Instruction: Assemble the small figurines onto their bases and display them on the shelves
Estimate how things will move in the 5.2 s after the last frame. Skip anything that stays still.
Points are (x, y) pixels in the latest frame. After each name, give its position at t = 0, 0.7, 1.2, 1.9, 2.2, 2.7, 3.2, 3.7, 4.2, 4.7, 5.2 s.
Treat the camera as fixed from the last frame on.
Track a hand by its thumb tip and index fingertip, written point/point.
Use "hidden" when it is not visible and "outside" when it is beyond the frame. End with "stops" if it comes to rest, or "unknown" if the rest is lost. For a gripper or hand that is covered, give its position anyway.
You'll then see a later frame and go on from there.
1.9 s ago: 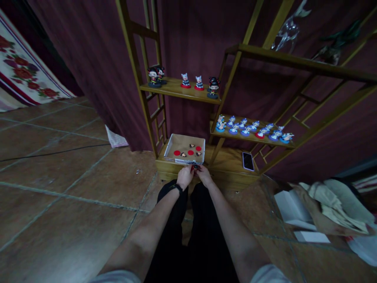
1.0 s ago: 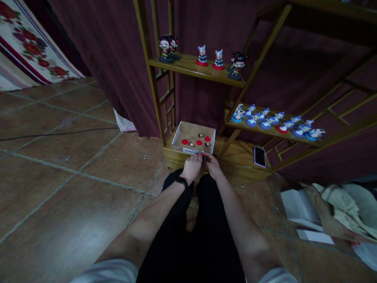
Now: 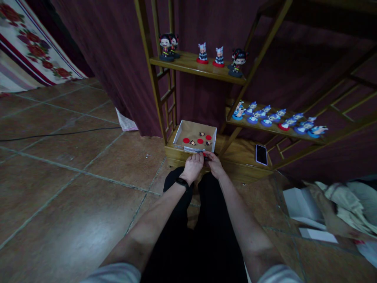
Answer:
small black-haired figurine in red: (206, 158) (202, 154) (202, 154) (202, 153) (203, 152) (203, 153) (202, 151) (200, 151) (200, 153) (201, 152) (203, 151)
right hand: (205, 162)/(204, 153) (203, 157)/(203, 155) (204, 156)/(203, 154) (204, 155)/(202, 153) (205, 156)/(203, 154) (206, 154)/(205, 152) (207, 154)/(207, 152) (203, 157)/(204, 151) (201, 158)/(202, 152) (204, 155)/(205, 151) (206, 153)/(206, 152)

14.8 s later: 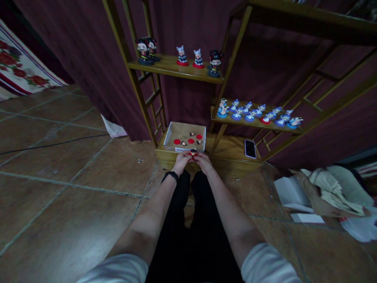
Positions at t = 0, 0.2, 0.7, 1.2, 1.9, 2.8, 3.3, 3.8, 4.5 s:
right hand: (193, 158)/(192, 154) (193, 157)/(193, 154) (193, 157)/(193, 154) (193, 157)/(193, 154) (194, 156)/(194, 154) (196, 151)/(194, 153) (194, 153)/(193, 154) (194, 156)/(194, 153) (195, 158)/(195, 152)

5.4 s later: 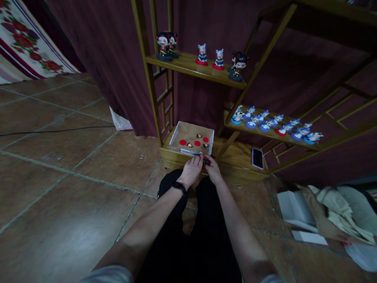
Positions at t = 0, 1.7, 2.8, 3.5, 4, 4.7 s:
small black-haired figurine in red: (207, 161) (200, 157) (197, 40) (192, 40) (193, 41) (203, 31)
round red base: hidden (197, 161) (192, 52) hidden hidden (202, 41)
left hand: (199, 166)/(204, 155) (201, 164)/(200, 157) (197, 57)/(190, 55) (193, 59)/(185, 46) (192, 59)/(184, 46) (202, 80)/(205, 69)
right hand: (202, 164)/(203, 156) (204, 161)/(202, 158) (207, 159)/(204, 157) (211, 158)/(207, 157) (213, 158)/(209, 156) (215, 158)/(211, 157)

